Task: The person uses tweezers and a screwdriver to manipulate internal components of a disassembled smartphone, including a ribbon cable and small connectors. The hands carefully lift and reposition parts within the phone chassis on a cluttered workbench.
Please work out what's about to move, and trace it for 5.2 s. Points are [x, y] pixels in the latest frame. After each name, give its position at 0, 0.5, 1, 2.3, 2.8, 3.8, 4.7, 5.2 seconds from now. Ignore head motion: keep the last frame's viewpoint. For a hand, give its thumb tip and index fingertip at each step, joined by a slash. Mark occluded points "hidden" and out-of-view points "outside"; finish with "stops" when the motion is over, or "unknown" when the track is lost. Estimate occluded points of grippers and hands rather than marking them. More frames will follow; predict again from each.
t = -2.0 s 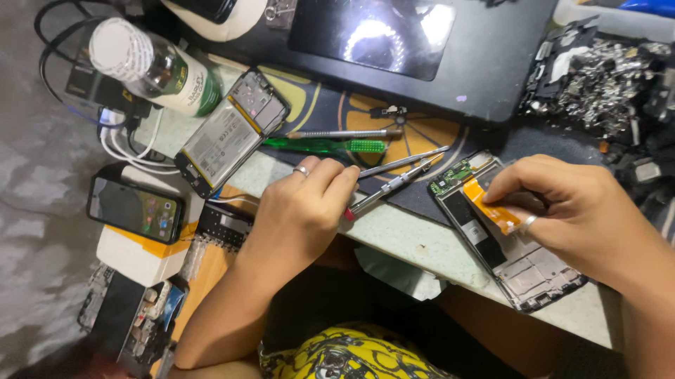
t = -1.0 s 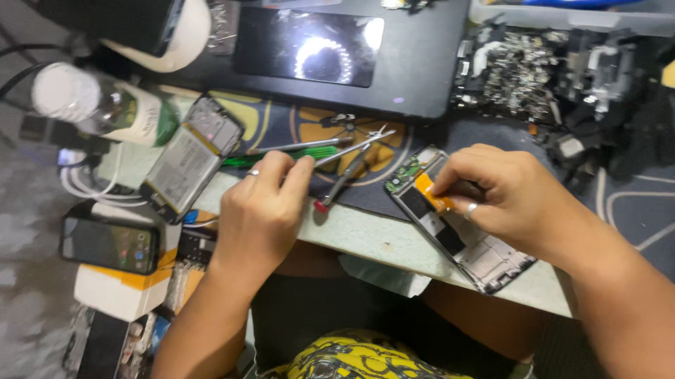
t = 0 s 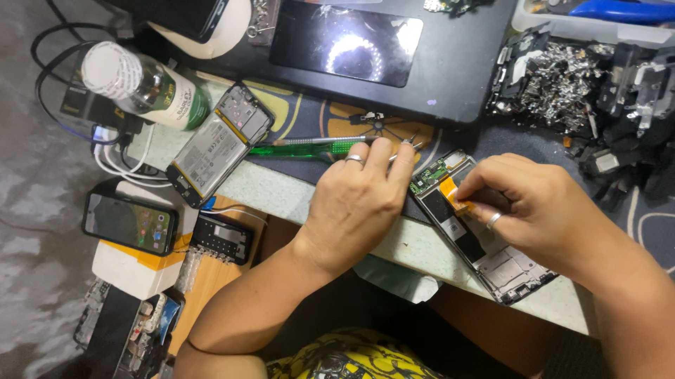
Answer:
thin metal pry tool: [390, 159] [385, 174] [377, 196] [414, 194] [415, 186] [411, 177] [418, 183] [406, 134]
orange ribbon cable: [456, 196] [461, 201] [458, 210] [455, 216] [455, 217] [457, 218] stops
left hand: [392, 173]/[402, 143] [376, 159]/[378, 160] [413, 192]/[406, 148] [458, 195]/[426, 175] [457, 190]/[428, 172] [454, 180]/[426, 168] [453, 196]/[425, 177] [436, 124]/[423, 139]
right hand: [475, 212]/[465, 192] [476, 216]/[470, 194] [478, 220]/[468, 203] [468, 220]/[463, 202] [464, 220]/[459, 201] [465, 220]/[453, 196] [464, 222]/[457, 204] [454, 218]/[466, 212]

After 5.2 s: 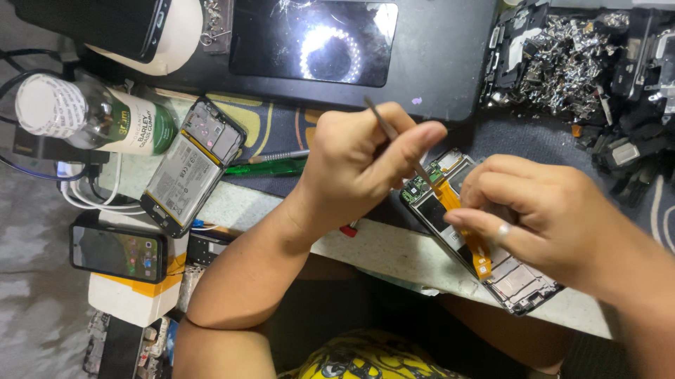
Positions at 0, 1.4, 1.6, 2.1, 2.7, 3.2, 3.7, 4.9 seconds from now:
thin metal pry tool: [402, 145] [410, 181] [407, 150] [379, 142] [396, 158] [402, 199] [418, 226] [443, 235]
orange ribbon cable: [466, 230] [477, 228] [476, 225] [476, 222] [472, 218] [471, 220] [478, 227] [481, 231]
left hand: [436, 133]/[422, 149] [462, 175]/[427, 177] [450, 143]/[432, 150] [432, 146]/[430, 137] [435, 166]/[413, 140] [422, 188]/[432, 179] [419, 215]/[444, 204] [447, 218]/[472, 196]
right hand: [463, 225]/[475, 215] [461, 201]/[463, 179] [461, 198]/[462, 171] [469, 206]/[450, 173] [456, 197]/[453, 172] [470, 209]/[455, 182] [468, 207]/[461, 180] [477, 206]/[467, 188]

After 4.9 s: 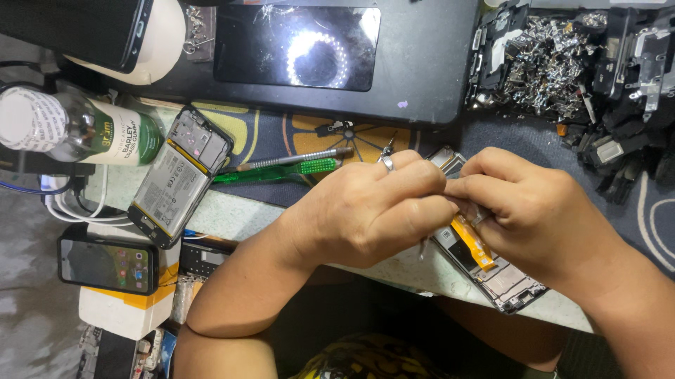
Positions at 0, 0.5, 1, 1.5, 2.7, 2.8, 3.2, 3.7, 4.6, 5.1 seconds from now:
thin metal pry tool: [426, 238] [440, 251] [391, 128] [371, 125] [384, 126] [384, 127] [384, 128] [387, 131] [381, 131] [382, 135]
orange ribbon cable: [467, 233] [471, 237] [457, 223] [459, 224] hidden hidden [472, 238] [464, 224] stops
left hand: [431, 221]/[452, 199] [431, 235]/[451, 225] [417, 139]/[398, 129] [404, 131]/[384, 131] [412, 129]/[396, 122] [413, 131]/[395, 124] [413, 134]/[394, 124] [416, 134]/[395, 133] [414, 137]/[391, 133] [414, 141]/[392, 134]
right hand: [462, 207]/[452, 190] [463, 206]/[457, 190] [445, 191]/[447, 168] [451, 204]/[441, 176] [454, 194]/[452, 189] [457, 194]/[452, 185] [458, 191]/[453, 181] [462, 197]/[443, 176] [482, 219]/[479, 203] [546, 179]/[551, 149]

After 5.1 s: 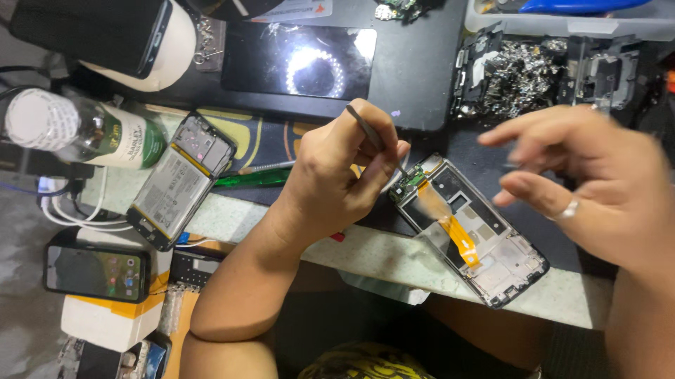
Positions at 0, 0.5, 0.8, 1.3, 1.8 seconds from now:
right hand: [519, 181]/[522, 156] [641, 156]/[623, 161] [637, 146]/[634, 148] [629, 98]/[610, 95] [589, 124]/[589, 106]

